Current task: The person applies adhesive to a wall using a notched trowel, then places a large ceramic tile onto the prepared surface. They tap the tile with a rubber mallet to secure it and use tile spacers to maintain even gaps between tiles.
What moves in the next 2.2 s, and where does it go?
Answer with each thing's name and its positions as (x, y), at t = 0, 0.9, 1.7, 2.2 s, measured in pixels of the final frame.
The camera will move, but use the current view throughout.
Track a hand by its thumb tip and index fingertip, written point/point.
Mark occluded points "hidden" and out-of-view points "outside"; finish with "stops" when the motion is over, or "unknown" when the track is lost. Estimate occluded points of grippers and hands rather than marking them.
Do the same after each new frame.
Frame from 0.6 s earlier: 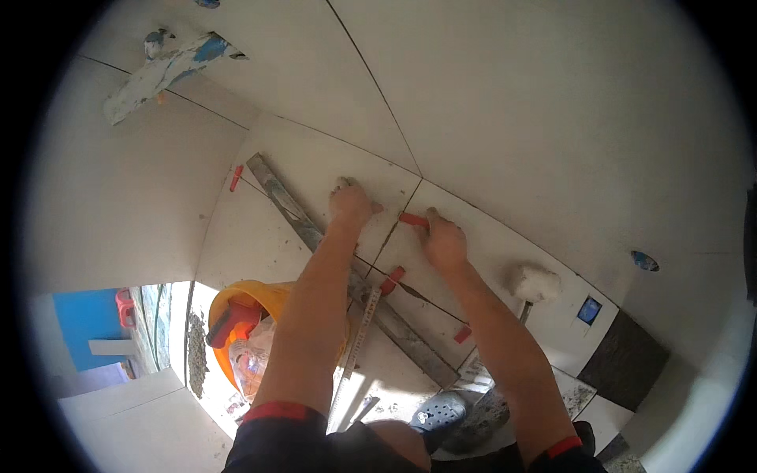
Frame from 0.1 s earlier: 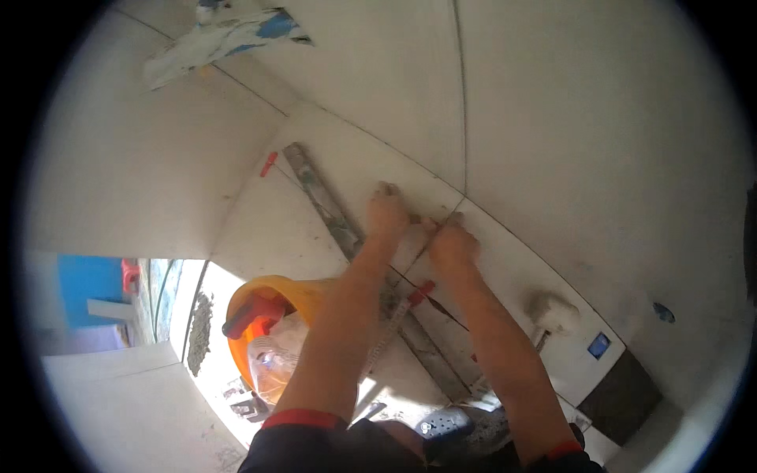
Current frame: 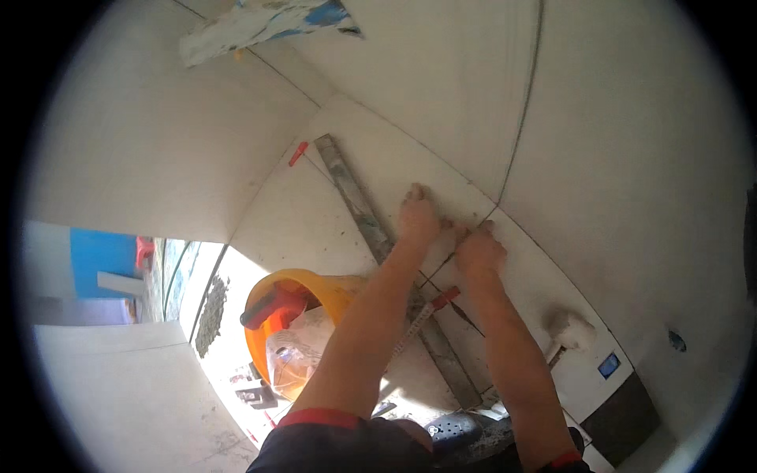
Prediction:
red tile spacer: (458, 227) (480, 245) (480, 245) hidden
left hand: (446, 224)/(421, 188) (451, 198)/(439, 186) (567, 405)/(595, 379) (523, 434)/(563, 420)
right hand: (462, 227)/(487, 225) (547, 429)/(552, 424) outside outside

